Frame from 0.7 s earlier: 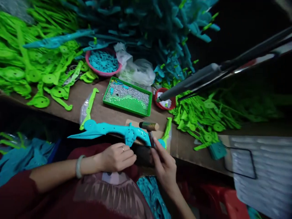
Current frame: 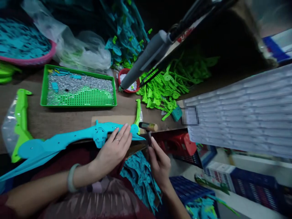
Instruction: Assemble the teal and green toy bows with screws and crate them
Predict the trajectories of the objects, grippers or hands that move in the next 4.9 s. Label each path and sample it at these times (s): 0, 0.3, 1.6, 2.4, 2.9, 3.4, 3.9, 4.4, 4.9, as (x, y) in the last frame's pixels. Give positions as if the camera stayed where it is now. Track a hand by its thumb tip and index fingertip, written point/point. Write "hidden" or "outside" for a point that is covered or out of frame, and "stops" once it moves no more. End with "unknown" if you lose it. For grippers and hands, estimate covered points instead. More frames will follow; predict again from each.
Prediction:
small hammer with black handle: (150, 141) (148, 138) (67, 95) (21, 77) stops
assembled teal and green toy bow: (99, 134) (101, 133) (101, 138) (71, 158) (96, 122) (90, 135) (75, 145) (50, 156) (76, 134)
left hand: (125, 144)/(129, 134) (128, 137)/(132, 132) (131, 150)/(133, 145) outside unknown
right hand: (152, 149)/(154, 138) (150, 148)/(149, 136) (65, 97)/(39, 95) (43, 170)/(14, 153) (10, 173)/outside (142, 137)/(143, 129) (22, 140)/(21, 134) outside (53, 77)/(53, 75)

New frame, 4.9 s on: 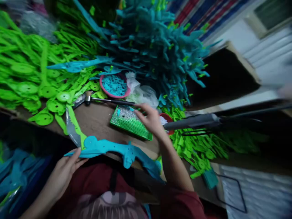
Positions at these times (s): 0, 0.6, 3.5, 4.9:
assembled teal and green toy bow: (128, 153) (134, 146) (136, 154) (134, 150)
left hand: (83, 148)/(88, 149) (102, 152)/(105, 147) unknown
right hand: (135, 112)/(132, 110) (198, 153)/(193, 157) (144, 150)/(146, 150) (152, 159)/(148, 160)

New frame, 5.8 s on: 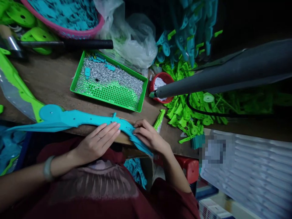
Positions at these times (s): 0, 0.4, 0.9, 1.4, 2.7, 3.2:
assembled teal and green toy bow: (114, 124) (112, 129) (122, 149) hidden hidden hidden
left hand: (110, 139)/(120, 131) (104, 136)/(111, 123) (92, 139)/(97, 135) unknown
right hand: (136, 134)/(132, 134) (130, 140)/(131, 129) (142, 159)/(141, 151) (123, 181)/outside outside outside

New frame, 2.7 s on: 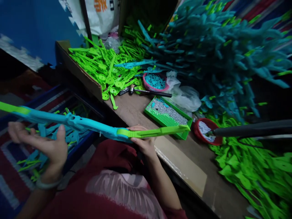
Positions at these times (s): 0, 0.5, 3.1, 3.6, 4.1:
assembled teal and green toy bow: (78, 123) (57, 124) hidden hidden hidden
left hand: (67, 125)/(20, 123) (49, 128)/(69, 122) unknown
right hand: (130, 139)/(129, 130) (106, 124)/(107, 123) outside outside outside

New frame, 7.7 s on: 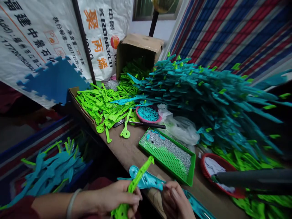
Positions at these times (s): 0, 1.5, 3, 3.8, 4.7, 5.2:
green bow limb with round hub: (135, 184) (152, 169) (166, 168) (169, 171) (179, 184) (173, 181)
left hand: (144, 193)/(141, 190) (147, 185)/(153, 179) (163, 171)/(160, 178) (166, 177)/(166, 183) (179, 187)/(185, 186) (169, 183)/(178, 181)
right hand: (167, 181)/(162, 187) (147, 178)/(150, 184) (178, 184)/(174, 188) (194, 202)/(183, 197) (186, 186)/(192, 197) (180, 192)/(178, 186)

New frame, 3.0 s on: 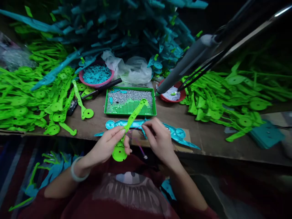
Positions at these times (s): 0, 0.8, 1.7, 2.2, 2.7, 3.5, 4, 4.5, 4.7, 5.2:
teal bow half-shell: (148, 127) (148, 127) (148, 127) (148, 127) (148, 127) (147, 129) (157, 131) stops
green bow limb with round hub: (129, 123) (128, 128) (139, 131) (136, 132) (135, 136) (101, 142) (105, 121) (109, 122) stops
left hand: (126, 129)/(128, 136) (126, 137)/(131, 138) (140, 134)/(146, 128) (134, 136)/(140, 128) (134, 139)/(140, 132) (101, 131)/(111, 131) (102, 114)/(100, 113) (107, 116)/(104, 117) (108, 118)/(105, 120) (112, 132)/(116, 126)
right hand: (143, 128)/(142, 132) (153, 137)/(146, 138) (144, 130)/(151, 134) (143, 136)/(139, 135) (141, 135)/(139, 136) (137, 131)/(139, 131) (126, 133)/(124, 125) (131, 131)/(128, 129) (132, 132)/(128, 131) (118, 137)/(117, 136)

